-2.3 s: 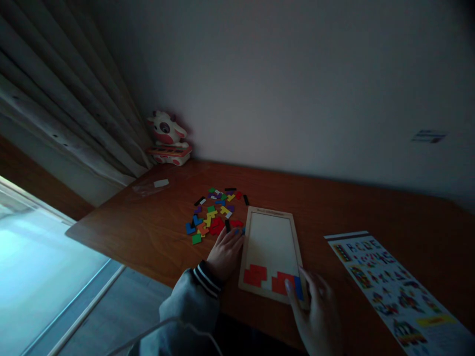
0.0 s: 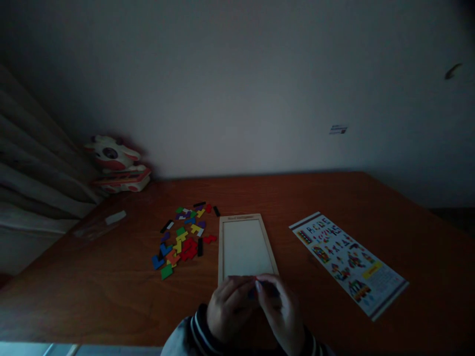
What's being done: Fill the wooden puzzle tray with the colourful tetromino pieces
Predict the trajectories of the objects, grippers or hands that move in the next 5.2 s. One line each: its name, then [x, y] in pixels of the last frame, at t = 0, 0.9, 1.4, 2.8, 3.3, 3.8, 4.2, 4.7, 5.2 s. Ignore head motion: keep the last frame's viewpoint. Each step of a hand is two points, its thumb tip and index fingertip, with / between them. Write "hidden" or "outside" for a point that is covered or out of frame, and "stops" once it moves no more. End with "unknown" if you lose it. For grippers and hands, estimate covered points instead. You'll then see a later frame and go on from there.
blue puzzle piece: [253, 291] [261, 285] [245, 289] stops
orange U-shaped puzzle piece: [173, 257] [173, 257] [173, 257] [173, 257] [187, 262] [202, 267] [215, 271] [225, 265] [216, 253]
left hand: [253, 300]/[256, 285] [237, 298]/[245, 289] [236, 294]/[244, 288] [244, 315]/[249, 307] [182, 270]/[184, 257] [176, 269]/[180, 262] [207, 281]/[213, 275] [216, 278]/[221, 273] [212, 274]/[213, 259]
right hand: [259, 288]/[258, 280] [266, 283]/[262, 273] [249, 285]/[245, 278] [265, 309]/[261, 293] unknown

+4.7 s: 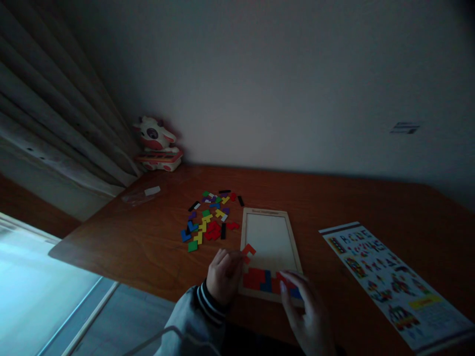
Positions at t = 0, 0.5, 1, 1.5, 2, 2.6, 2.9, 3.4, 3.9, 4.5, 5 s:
orange U-shaped puzzle piece: [248, 251] [239, 239] [220, 237] stops
left hand: [239, 261]/[245, 258] [235, 256]/[236, 244] [217, 250]/[218, 239] [213, 251]/[218, 237] [214, 252]/[219, 240] [243, 287]/[247, 270] [253, 295]/[256, 275] [259, 298]/[255, 266] [246, 262]/[246, 247] [226, 234]/[227, 224] [234, 232]/[235, 231]
right hand: [285, 289]/[283, 275] [288, 286]/[286, 274] [288, 287]/[287, 275] [290, 286]/[290, 275] [282, 289]/[282, 273] [269, 291]/[277, 274] [270, 289]/[278, 276] [269, 286]/[281, 268] [272, 272]/[283, 261] [287, 239]/[286, 239] [278, 228]/[279, 226]

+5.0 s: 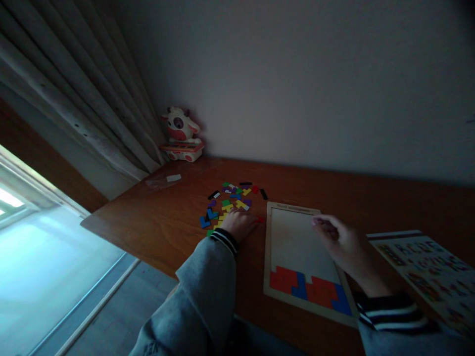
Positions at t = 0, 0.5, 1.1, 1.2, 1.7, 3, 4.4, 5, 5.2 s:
red zigzag puzzle piece: [260, 220] [273, 222] [294, 227] [296, 227] [294, 231] [282, 232] [279, 262] stops
left hand: [257, 223]/[257, 222] [257, 221]/[261, 220] [296, 226]/[307, 223] [292, 228]/[303, 220] [293, 239]/[296, 233] [283, 240]/[284, 234] [270, 241]/[270, 241] stops
right hand: [315, 220]/[313, 220] [301, 227]/[299, 224] [304, 228]/[299, 221] [302, 230]/[297, 220] [297, 231]/[296, 233] [288, 237]/[282, 230] [280, 250]/[272, 248] [278, 254]/[277, 248] [277, 257]/[278, 250]

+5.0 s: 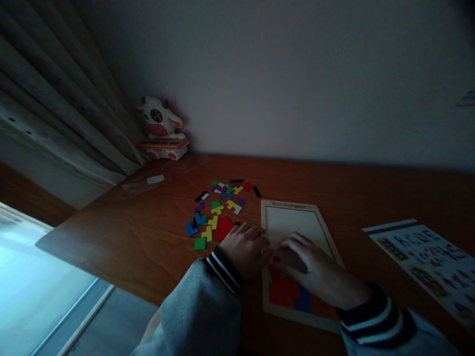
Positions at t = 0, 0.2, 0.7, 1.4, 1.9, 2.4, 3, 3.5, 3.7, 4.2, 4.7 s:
red zigzag puzzle piece: hidden hidden hidden hidden hidden [240, 225] [242, 226] [281, 232] [298, 231] [316, 231] [322, 232]
red zigzag puzzle piece: hidden hidden hidden hidden hidden hidden [240, 223] [272, 225] [286, 223] [303, 222] [308, 222]
left hand: [270, 250]/[269, 247] [269, 249]/[269, 246] [262, 241]/[263, 241] [229, 235]/[232, 225] [241, 233]/[242, 224] [232, 230]/[237, 225] [216, 237]/[219, 233] [216, 242]/[222, 242] [220, 241]/[224, 240] [224, 244]/[223, 233] [221, 242]/[217, 236]
right hand: [276, 262]/[275, 255] [275, 266]/[276, 257] [276, 261]/[275, 259] [275, 251]/[273, 255] [251, 271]/[238, 258] [244, 231]/[243, 225] [241, 228]/[240, 227] [270, 231]/[269, 230] [284, 229]/[284, 229] [302, 229]/[302, 229] [306, 227]/[306, 228]

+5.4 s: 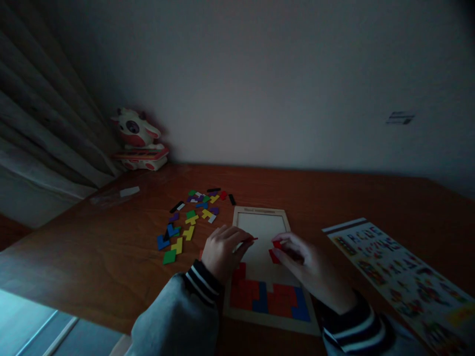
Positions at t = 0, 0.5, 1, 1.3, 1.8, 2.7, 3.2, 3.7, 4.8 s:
red zigzag puzzle piece: [275, 256] [268, 273] [269, 281] [270, 282] stops
red zigzag puzzle piece: [278, 244] [271, 258] [273, 269] [274, 268] [265, 247] [269, 257] [286, 251] [287, 254] [270, 251]
red zigzag puzzle piece: [249, 240] [257, 253] [254, 258] [255, 258] [253, 244] [250, 247] [248, 244] [251, 245] [241, 245]
left hand: [252, 242]/[252, 242] [253, 251]/[256, 253] [247, 256]/[254, 254] [251, 257]/[257, 256] [260, 250]/[257, 249] [253, 248]/[246, 250] [252, 253]/[251, 239] [250, 250]/[256, 243] [235, 249]/[242, 244]
right hand: [274, 251]/[271, 246] [269, 266]/[266, 261] [274, 280]/[270, 267] [273, 276]/[271, 270] [265, 250]/[262, 253] [271, 253]/[271, 261] [287, 251]/[288, 248] [286, 250]/[280, 248] [269, 247]/[262, 243]

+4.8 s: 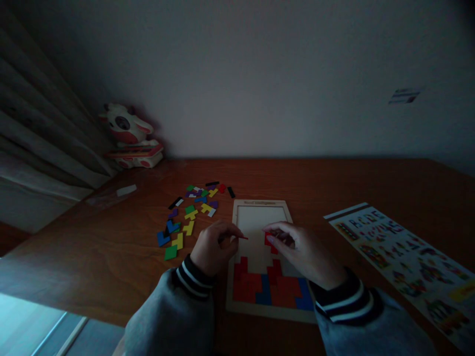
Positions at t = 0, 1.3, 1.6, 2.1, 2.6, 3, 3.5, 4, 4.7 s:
red zigzag puzzle piece: [271, 241] [273, 242] [272, 243] [272, 242] [272, 243] [271, 243] [268, 250] [274, 241] [258, 234]
red zigzag puzzle piece: [241, 237] [241, 247] [242, 248] [243, 248] [243, 251] hidden hidden hidden [241, 249]
left hand: [235, 241]/[242, 236] [239, 246]/[240, 242] [240, 247]/[242, 241] [240, 248]/[242, 245] [241, 248]/[243, 247] [245, 249]/[249, 247] [246, 249]/[249, 250] [253, 257]/[259, 256] [286, 316]/[280, 289]

